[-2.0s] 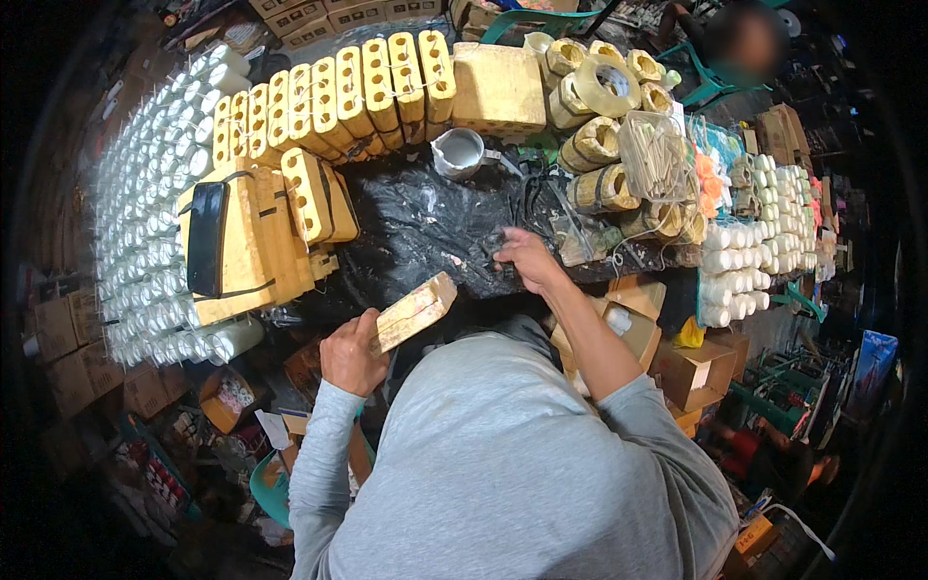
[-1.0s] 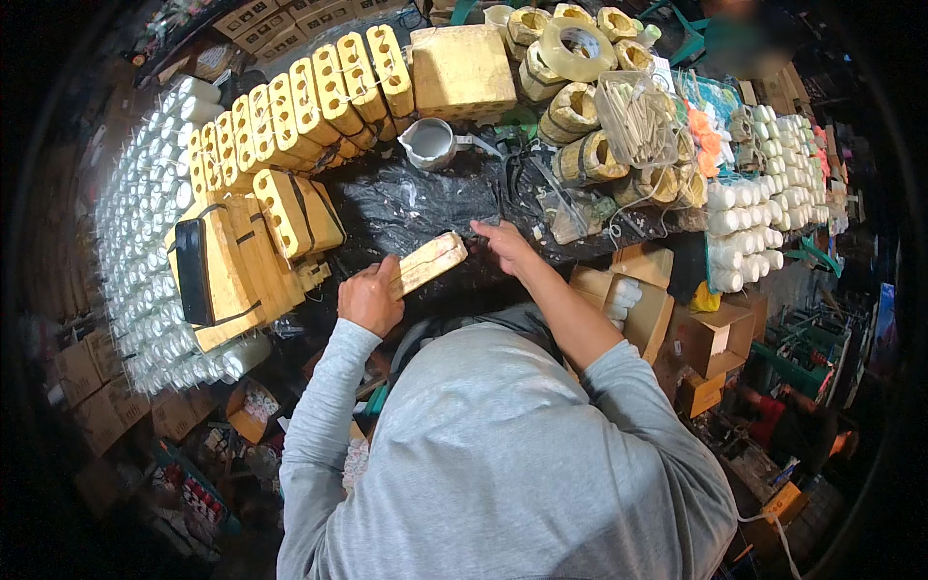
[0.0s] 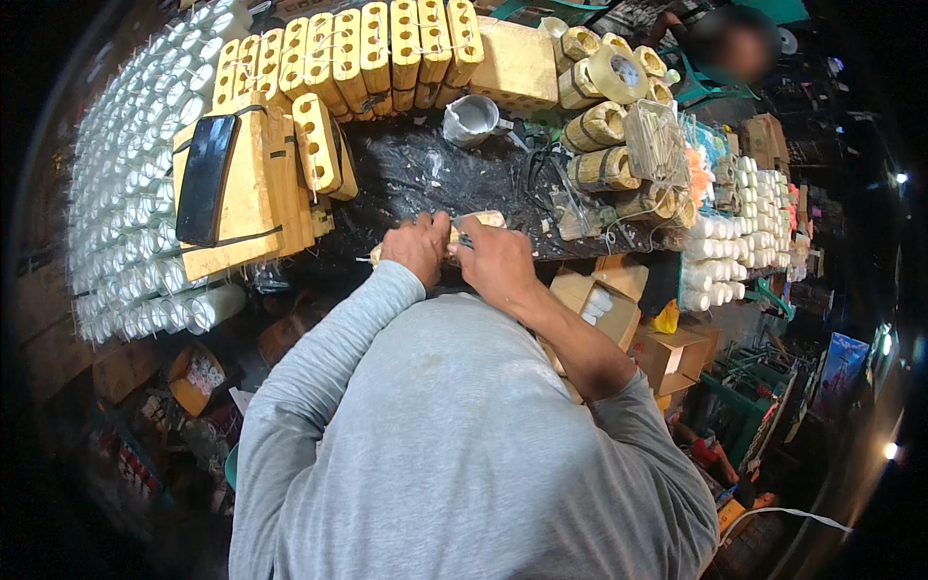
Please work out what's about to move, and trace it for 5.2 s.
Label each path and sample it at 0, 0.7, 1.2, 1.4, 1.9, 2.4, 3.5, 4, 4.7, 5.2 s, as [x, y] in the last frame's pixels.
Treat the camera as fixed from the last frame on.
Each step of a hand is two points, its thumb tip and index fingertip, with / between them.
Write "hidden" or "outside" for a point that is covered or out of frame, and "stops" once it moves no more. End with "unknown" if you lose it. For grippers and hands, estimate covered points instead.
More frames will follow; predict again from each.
narrow wooden candle mold with holes: [447, 233] [430, 245] [440, 237] [444, 244] [464, 211] [375, 173] [354, 153] stops
black rubber band: [464, 239] [457, 237] [453, 235] [452, 240] [467, 201] [396, 152] [375, 148] [384, 151] stops
square yellow wooden mold slab: [515, 61] [515, 61] [515, 61] [515, 61] [515, 61] [515, 61] [515, 61] [515, 61] [517, 48] [588, 49]
left hand: [434, 253]/[435, 229] [416, 257]/[414, 241] [414, 264]/[414, 243] [406, 280]/[406, 245] [428, 263]/[406, 233] [368, 135]/[337, 131] [392, 223]/[370, 215] [418, 247]/[392, 237] [436, 279]/[412, 267] [466, 257]/[444, 229]
right hand: [456, 239]/[471, 236] [454, 231]/[466, 223] [476, 248]/[494, 242] [483, 272]/[500, 273] [441, 273]/[442, 258] [395, 258]/[389, 208] [365, 222]/[379, 179] [532, 85]/[538, 104] [529, 72]/[536, 74] [617, 112]/[615, 93]

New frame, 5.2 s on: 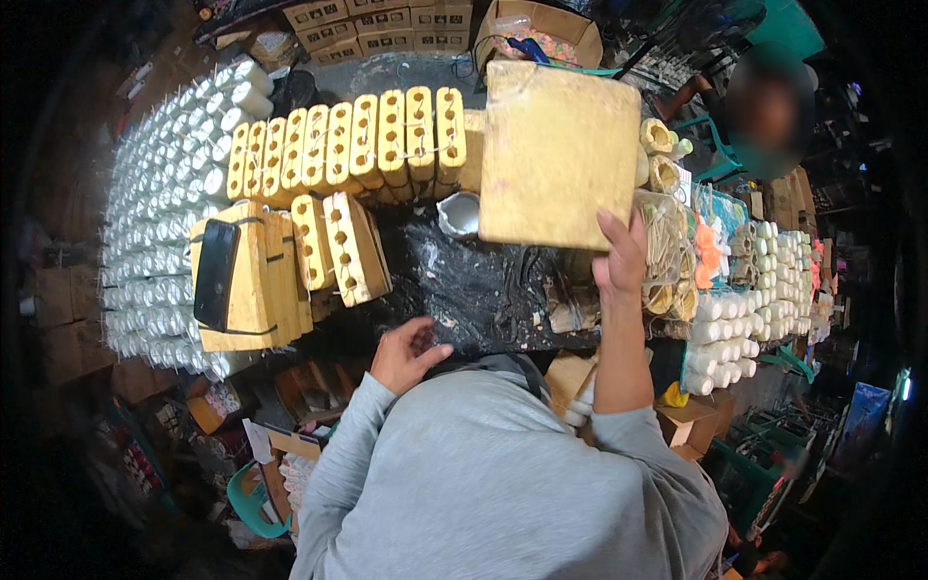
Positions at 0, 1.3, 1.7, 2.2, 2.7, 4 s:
square yellow wooden mold slab: [558, 157] [487, 311] [500, 303] [502, 305] [503, 302] [504, 269]
grooved wooden mold half: [473, 145] [473, 145] [473, 145] [498, 127] [490, 113] [498, 369]
left hand: [446, 354]/[431, 324] [472, 337]/[468, 304] [487, 330]/[466, 319] [489, 331]/[460, 327] [482, 340]/[451, 320] [473, 359]/[461, 331]
right hand: [598, 217]/[602, 190] [538, 282]/[549, 268] [508, 176]/[535, 182] [514, 162]/[526, 163] [554, 163]/[587, 159] [519, 355]/[527, 331]

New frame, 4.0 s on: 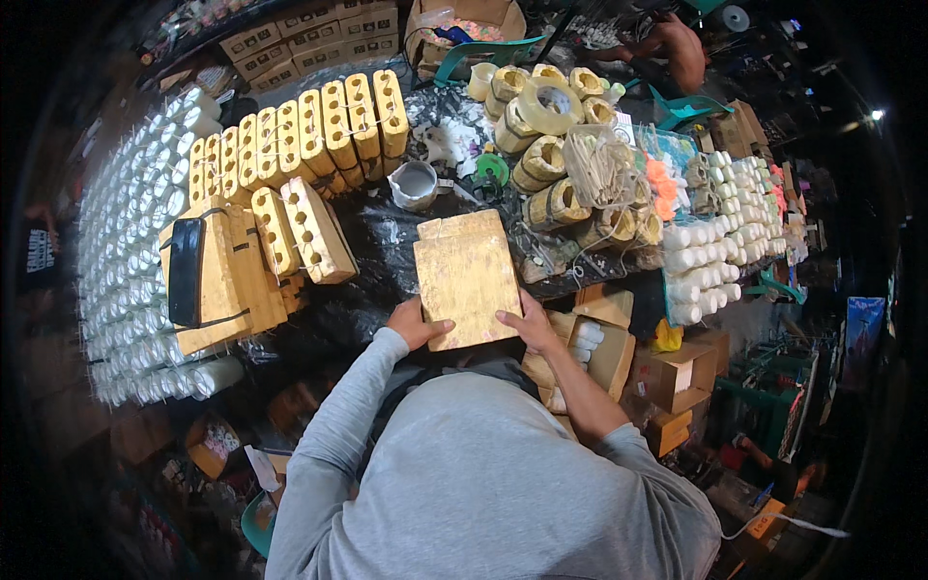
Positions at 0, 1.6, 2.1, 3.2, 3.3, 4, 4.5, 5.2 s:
grooved wooden mold half: [467, 287] [503, 287] [428, 341] [368, 331] [362, 329] [358, 321] [380, 327] [380, 327]
left hand: [451, 323]/[434, 302] [472, 264]/[457, 215] [384, 288]/[405, 264] [361, 328]/[346, 334] [358, 323]/[346, 331] [362, 320]/[353, 330] [321, 385]/[319, 379] [341, 411]/[328, 395]
right hand: [497, 311]/[500, 289] [507, 294]/[514, 278] [435, 349]/[404, 329] [423, 331]/[429, 329] [418, 331]/[432, 327] [411, 320]/[428, 314] [461, 373]/[473, 362] [579, 241]/[582, 248]

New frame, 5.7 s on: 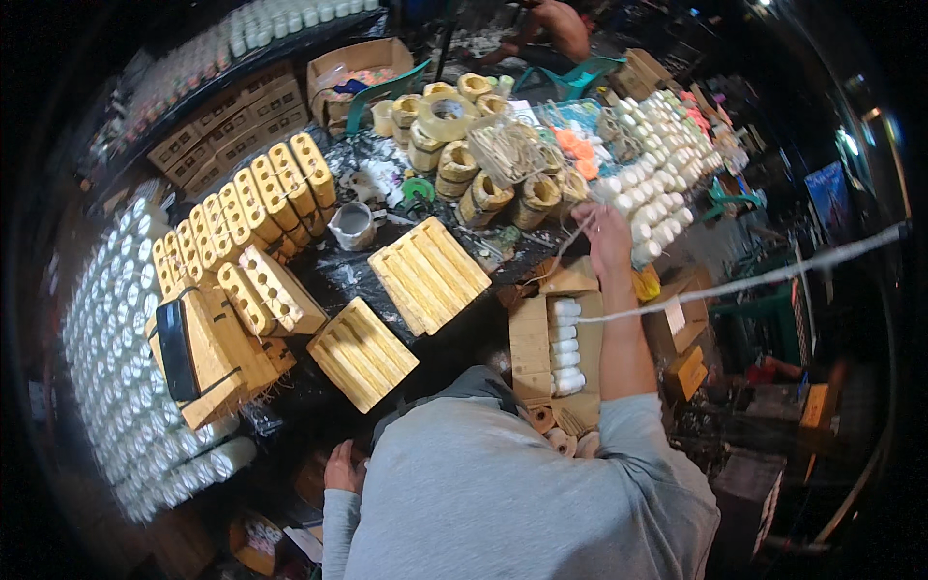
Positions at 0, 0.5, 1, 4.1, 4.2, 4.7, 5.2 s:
white wick string: [571, 238] [725, 234] [824, 369] [299, 317] [278, 372] [406, 375] [458, 435]
left hand: [363, 461]/[351, 442] [480, 341]/[485, 311] [787, 393]/[831, 320] unknown
right hand: [596, 207]/[586, 207] [788, 199]/[772, 194] [868, 364]/[845, 364] [426, 411]/[425, 423] [436, 404]/[434, 415] [470, 388]/[470, 398] [474, 436]/[463, 419]

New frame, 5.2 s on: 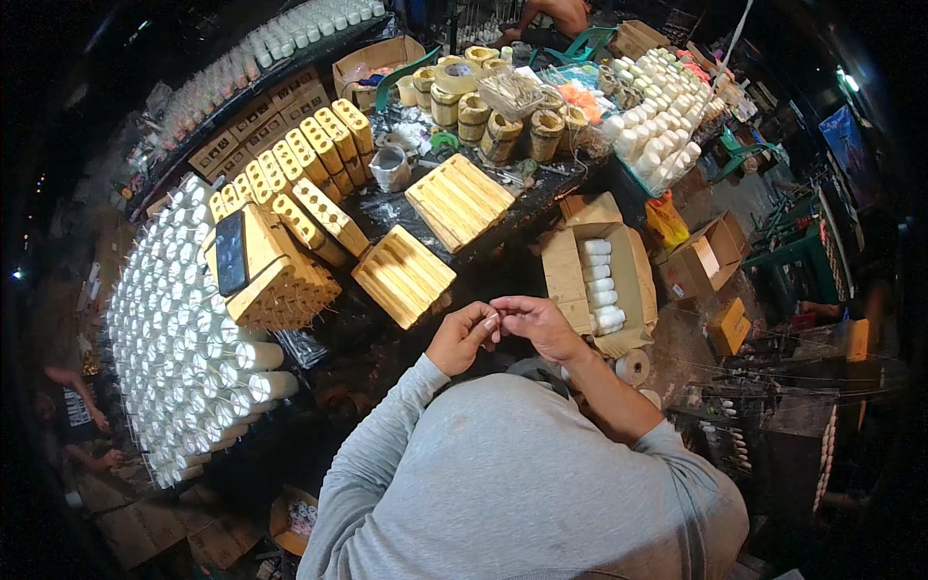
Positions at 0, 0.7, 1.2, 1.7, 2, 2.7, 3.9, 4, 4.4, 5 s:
white wick string: [493, 318] [492, 318] [488, 280] [479, 279] [478, 274] [452, 244] [422, 268] [432, 272] [421, 262] [468, 271]
metal knife: hidden hidden [503, 167] [486, 166] [490, 185] [502, 258] [516, 201] [491, 179] [493, 172] [493, 172]
left hand: [493, 317]/[496, 323] [493, 324]/[491, 325] [475, 282]/[476, 286] [465, 280]/[467, 285] [466, 276]/[467, 280] [439, 249]/[440, 243] [412, 275]/[415, 270] [413, 263]/[416, 262] [409, 257]/[409, 258] [354, 276]/[357, 279]
right hand: [509, 319]/[498, 306] [496, 312]/[498, 314] [499, 275]/[501, 276] [500, 186]/[502, 188] [502, 181]/[503, 181] [516, 279]/[506, 275] [523, 215]/[527, 203] [501, 194]/[505, 183] [436, 252]/[420, 248] [545, 262]/[545, 263]

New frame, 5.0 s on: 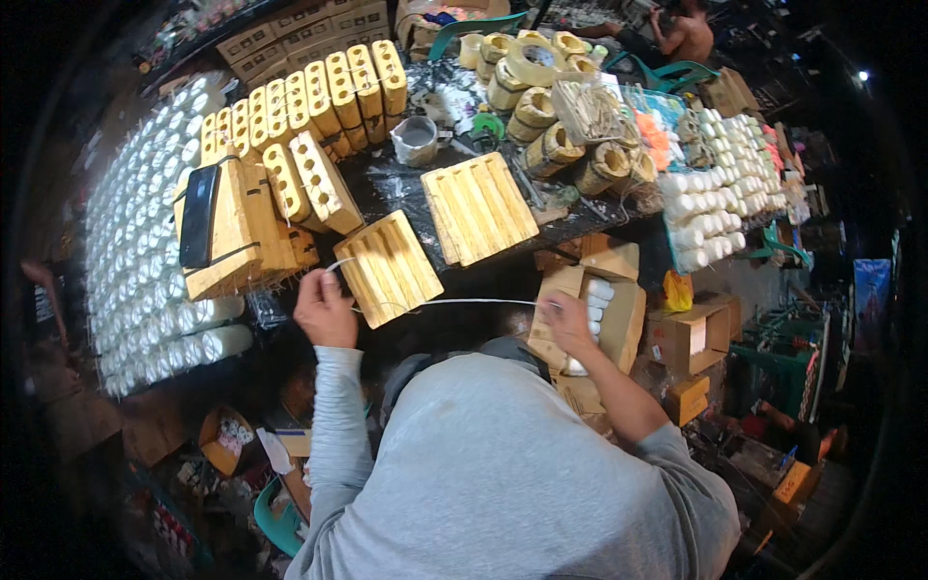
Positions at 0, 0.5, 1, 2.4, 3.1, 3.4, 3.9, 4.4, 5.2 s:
white wick string: [457, 302] [599, 355] [575, 266] [516, 161] [485, 216] stops
left hand: [331, 271]/[334, 273] [375, 272]/[349, 253] [530, 291]/[544, 263] [449, 66]/[470, 65] [455, 157]/[466, 156] [456, 157]/[467, 156] [453, 156]/[464, 153] [456, 162]/[452, 147] [460, 167]/[452, 165]
right hand: [542, 313]/[541, 312] [607, 367]/[610, 374] [622, 247]/[620, 249] [541, 229]/[538, 231] [517, 265]/[514, 268] [520, 261]/[517, 264] [521, 262]/[527, 256] [506, 261]/[513, 257] [502, 264]/[505, 264]

